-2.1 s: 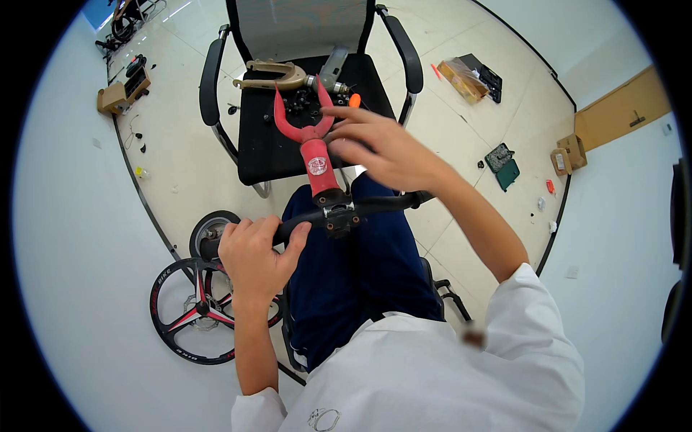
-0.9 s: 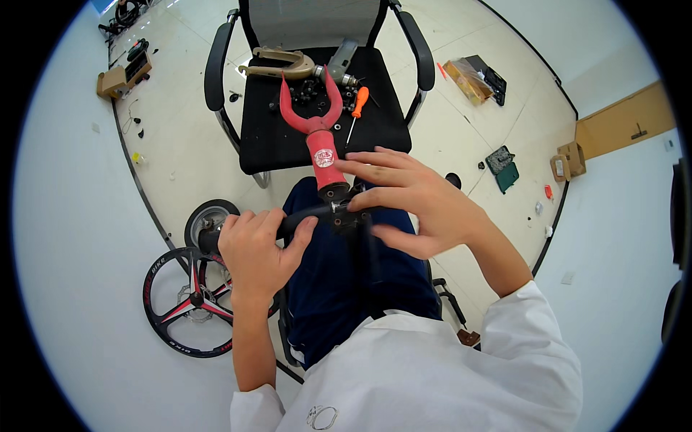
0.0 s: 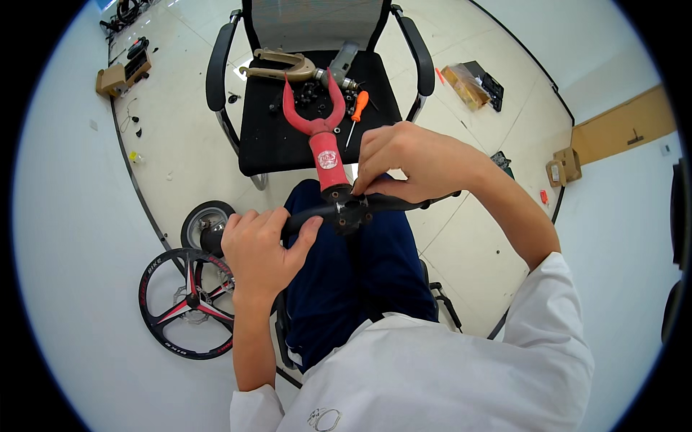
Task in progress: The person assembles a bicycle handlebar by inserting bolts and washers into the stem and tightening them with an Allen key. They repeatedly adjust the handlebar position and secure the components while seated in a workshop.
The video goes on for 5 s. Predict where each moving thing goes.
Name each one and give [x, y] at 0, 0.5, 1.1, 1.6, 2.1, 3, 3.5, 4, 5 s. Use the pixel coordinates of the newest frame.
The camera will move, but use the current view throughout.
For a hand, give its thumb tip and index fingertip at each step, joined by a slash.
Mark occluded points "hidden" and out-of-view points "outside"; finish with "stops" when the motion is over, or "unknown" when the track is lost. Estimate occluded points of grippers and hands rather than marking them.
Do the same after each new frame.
black Allen key: [358, 186] [369, 158] [328, 215] [384, 205] [374, 172] [383, 180] [361, 185] [391, 149] [406, 206]
left hand: [315, 219]/[281, 234] [318, 218]/[282, 233] [316, 213]/[281, 231] [314, 216]/[282, 230] [319, 216]/[284, 230] [318, 216]/[282, 232] [315, 216]/[283, 230] [313, 210]/[279, 224] [335, 226]/[294, 240]
right hand: [379, 192]/[360, 188] [355, 179]/[378, 178] [372, 189]/[369, 179] [373, 194]/[359, 176] [397, 157]/[389, 148] [376, 189]/[366, 179] [372, 192]/[364, 186] [374, 138]/[366, 133] [398, 211]/[401, 202]

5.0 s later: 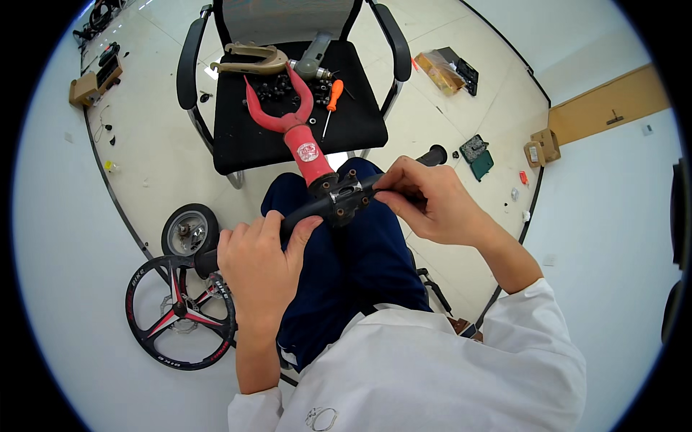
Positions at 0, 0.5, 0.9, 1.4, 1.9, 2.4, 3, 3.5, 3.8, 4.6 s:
black Allen key: [391, 193] [385, 196] [392, 192] [365, 194] [387, 179] [368, 161] [367, 219] [398, 179] [426, 169] [391, 169]
left hand: [318, 219]/[276, 238] [320, 218]/[279, 237] [327, 213]/[282, 236] [310, 214]/[260, 231] [314, 215]/[264, 232] [321, 214]/[275, 233] [303, 204]/[262, 216] [310, 206]/[265, 223] stops
right hand: [383, 199]/[386, 189] [378, 204]/[391, 198] [381, 195]/[392, 193] [372, 204]/[379, 192] [386, 140]/[409, 154] [335, 120]/[369, 140] [366, 278]/[374, 273] [404, 181]/[399, 174] [436, 162]/[433, 146] [427, 135]/[414, 146]

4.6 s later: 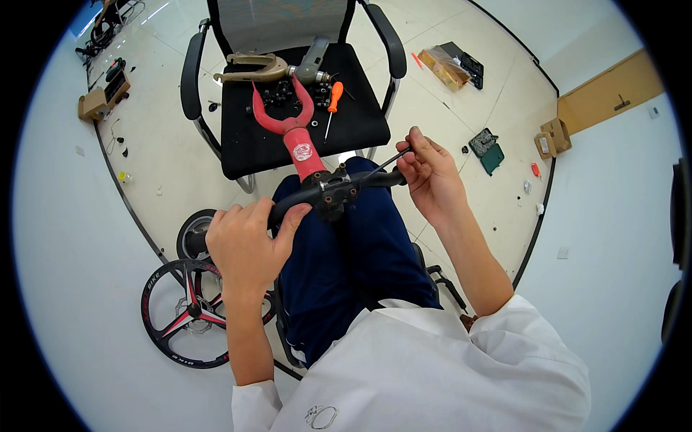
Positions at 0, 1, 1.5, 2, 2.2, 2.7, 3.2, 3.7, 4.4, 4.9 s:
black Allen key: [385, 164] [385, 178] [356, 159] [358, 217] [380, 179] [352, 221] [349, 144] [323, 144] [369, 161] [351, 219]
right hand: [418, 127]/[407, 139] [425, 163]/[419, 172] [342, 118]/[338, 127] [365, 278]/[369, 266] [407, 207]/[405, 186] [363, 258]/[362, 239] [345, 181]/[365, 173] [339, 164]/[341, 157] [391, 168]/[394, 159] [372, 254]/[355, 219]

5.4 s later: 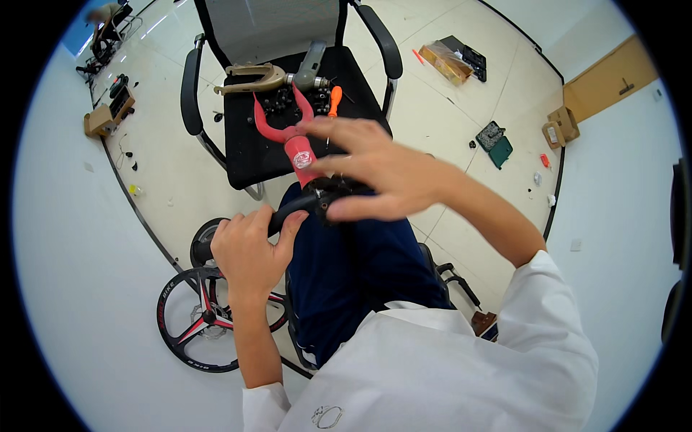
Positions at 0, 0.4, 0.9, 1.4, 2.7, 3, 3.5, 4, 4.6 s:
black Allen key: [336, 179] [382, 182] [342, 145] [333, 239] [344, 161] [314, 162] [368, 192] [315, 226] [337, 225]
right hand: [338, 217]/[313, 173] [398, 231]/[390, 201] [342, 184]/[363, 180] [357, 196]/[347, 194] [396, 168]/[402, 152] [371, 174]/[366, 170] [383, 212]/[410, 212] [382, 188]/[370, 157] [402, 197]/[404, 190]

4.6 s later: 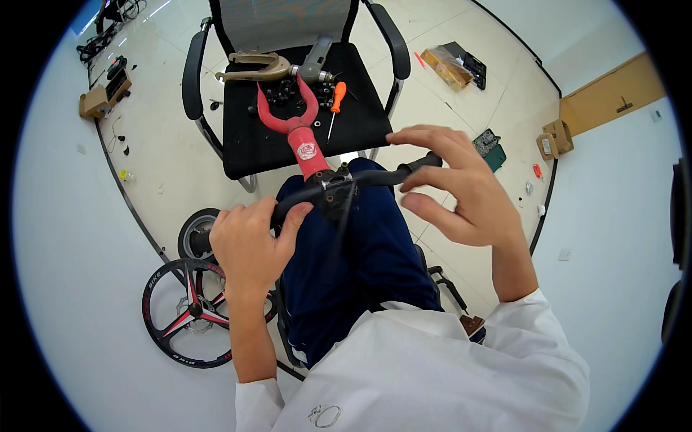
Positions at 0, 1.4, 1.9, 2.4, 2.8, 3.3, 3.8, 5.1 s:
black handlebar with red fork: [319, 178] [308, 206] [309, 211] [307, 194] [322, 191] [320, 197] [321, 194] [320, 180]
black Allen key: [345, 219] [329, 119] [339, 96] [352, 67] [352, 101] [351, 182] [356, 185] hidden
small black bolt: hidden [320, 111] [307, 110] [314, 123] [324, 140] [346, 178] [351, 185] [341, 175]
left hand: [309, 205]/[270, 223] [295, 250]/[257, 250] [295, 246]/[254, 260] [297, 235]/[254, 243] [312, 225]/[271, 238] [311, 227]/[272, 243] [311, 226]/[271, 241] [358, 221]/[355, 184]
right hand: [413, 195]/[414, 187] [323, 108]/[320, 113] [313, 106]/[309, 112] [373, 60]/[367, 70] [391, 108]/[377, 118] [361, 176]/[355, 171] [369, 182]/[359, 177] [354, 175]/[344, 164]

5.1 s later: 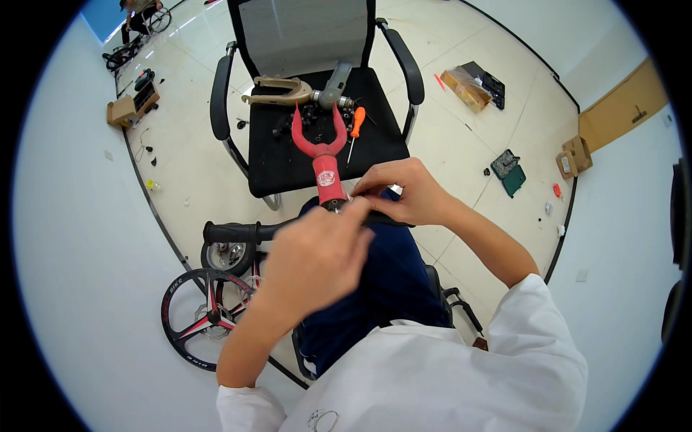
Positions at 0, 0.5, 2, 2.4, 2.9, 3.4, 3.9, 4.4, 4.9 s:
black handlebar with red fork: [333, 203] [328, 188] [327, 199] [327, 202] [337, 220] stops
black Allen key: hidden hidden [336, 206] [377, 205] [390, 212] [359, 179] [352, 216] [344, 198] [367, 208]
small black bolt: [353, 199] hidden hidden hidden [362, 220] stops
left hand: [365, 241]/[363, 207] [344, 208]/[344, 192] [345, 246]/[336, 226] [338, 232]/[315, 209] [354, 242]/[329, 243] [353, 240]/[329, 245] [357, 243]/[331, 240] stops
right hand: [365, 199]/[355, 189] [368, 205]/[348, 192] [342, 198]/[330, 193] [346, 197]/[341, 190] [373, 214]/[355, 218] [371, 166]/[371, 153] [354, 212]/[357, 227] [360, 215]/[349, 202] [379, 233]/[384, 221]

